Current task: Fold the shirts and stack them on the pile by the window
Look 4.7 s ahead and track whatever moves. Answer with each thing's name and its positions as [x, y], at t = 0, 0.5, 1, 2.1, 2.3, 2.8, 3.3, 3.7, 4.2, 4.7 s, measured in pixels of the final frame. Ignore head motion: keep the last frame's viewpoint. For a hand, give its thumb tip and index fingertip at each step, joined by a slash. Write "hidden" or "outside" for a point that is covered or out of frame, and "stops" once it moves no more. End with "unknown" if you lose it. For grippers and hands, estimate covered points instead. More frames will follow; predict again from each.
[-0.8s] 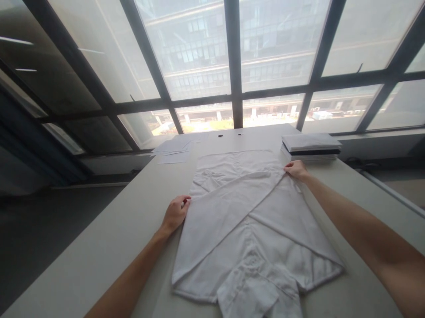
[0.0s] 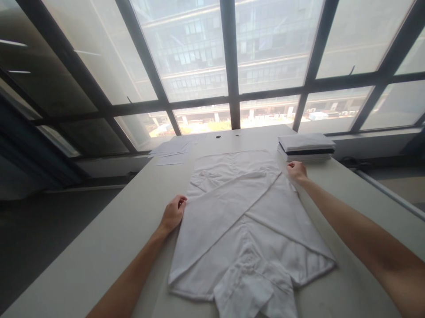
left hand: [186, 202]/[187, 201] [184, 201]/[186, 200] [193, 204]/[196, 198] [207, 216]/[205, 202] [207, 216]/[205, 202] [209, 234]/[214, 216] [196, 259]/[205, 234] [200, 216]/[200, 201] [203, 221]/[205, 204] [205, 229]/[209, 212]
right hand: [286, 168]/[286, 169] [283, 176]/[284, 173] [277, 171]/[275, 167] [231, 196]/[229, 184] [256, 179]/[256, 171] [258, 178]/[258, 170] [257, 178]/[258, 170] [257, 178]/[258, 170] [265, 168]/[262, 163] [273, 208]/[268, 195]

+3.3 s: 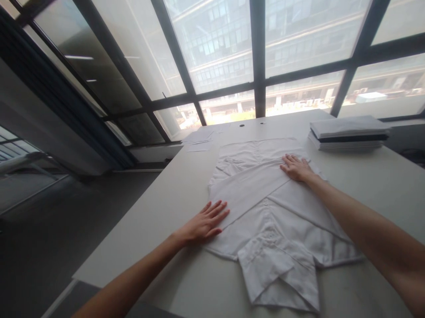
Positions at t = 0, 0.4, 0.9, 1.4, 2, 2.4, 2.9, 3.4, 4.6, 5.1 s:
left hand: [222, 227]/[229, 209] [224, 195]/[224, 182] [227, 199]/[229, 185] [229, 206]/[232, 192] [231, 217]/[238, 203] unknown
right hand: [281, 165]/[282, 157] [281, 165]/[282, 157] [291, 155]/[287, 149] [297, 194]/[292, 181] unknown

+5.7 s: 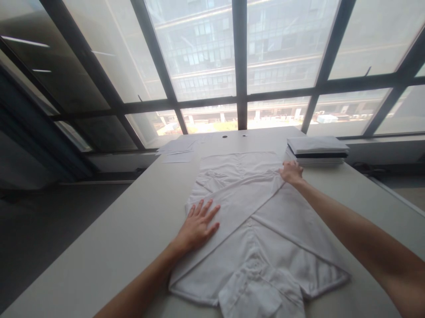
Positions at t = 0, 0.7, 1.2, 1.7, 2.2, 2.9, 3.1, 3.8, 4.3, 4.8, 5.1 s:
white shirt: [250, 216] [250, 215] [250, 217] [249, 209] [248, 199] [248, 200] [249, 202] stops
right hand: [276, 166]/[278, 165] [273, 177]/[270, 169] [284, 216]/[280, 201] [281, 212]/[279, 198] [277, 202]/[275, 190] [279, 204]/[272, 197] [279, 223]/[271, 223] [281, 239]/[273, 240] [281, 240]/[273, 240] [283, 238]/[273, 239] [296, 250]/[274, 253]

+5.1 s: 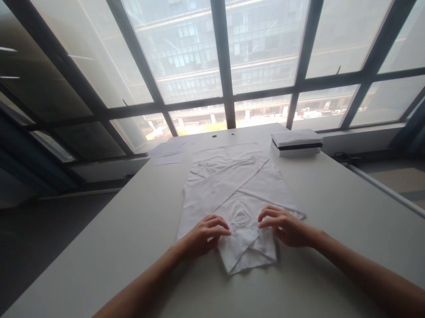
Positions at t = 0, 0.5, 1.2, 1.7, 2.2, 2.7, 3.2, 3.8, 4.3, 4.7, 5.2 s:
left hand: [220, 236]/[232, 236] [219, 250]/[230, 243] [218, 223]/[216, 199] [220, 229]/[226, 225] [227, 243]/[234, 217] [227, 245]/[230, 215] [228, 248]/[236, 224] [215, 221]/[225, 211] [220, 226]/[227, 215] [223, 232]/[229, 217] [226, 240]/[232, 217]
right hand: [278, 228]/[259, 232] [277, 235]/[260, 235] [265, 213]/[260, 195] [263, 218]/[258, 217] [255, 237]/[243, 215] [258, 228]/[252, 217] [269, 219]/[259, 221] [269, 214]/[258, 211] [260, 226]/[253, 221] stops

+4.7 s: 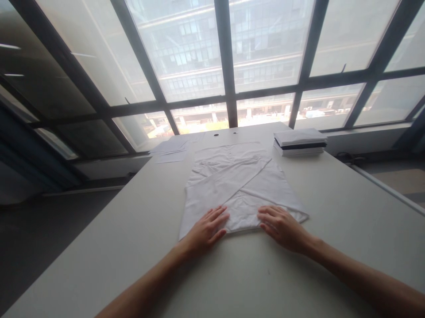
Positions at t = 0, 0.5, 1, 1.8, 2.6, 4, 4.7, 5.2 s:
white shirt: [239, 188] [239, 188] [239, 188] [238, 189] [238, 189] [258, 209] [257, 207] [249, 206]
left hand: [225, 231]/[231, 216] [228, 240]/[235, 217] [232, 248]/[241, 224] [233, 252]/[240, 224] [231, 248]/[234, 217] [207, 172]/[209, 169] [215, 174]/[219, 169] [206, 182]/[209, 175]
right hand: [263, 224]/[256, 220] [262, 224]/[255, 223] [257, 229]/[252, 214] [250, 236]/[250, 210] [249, 240]/[240, 221] [314, 246]/[307, 234] [307, 259]/[302, 240] [312, 246]/[301, 230]

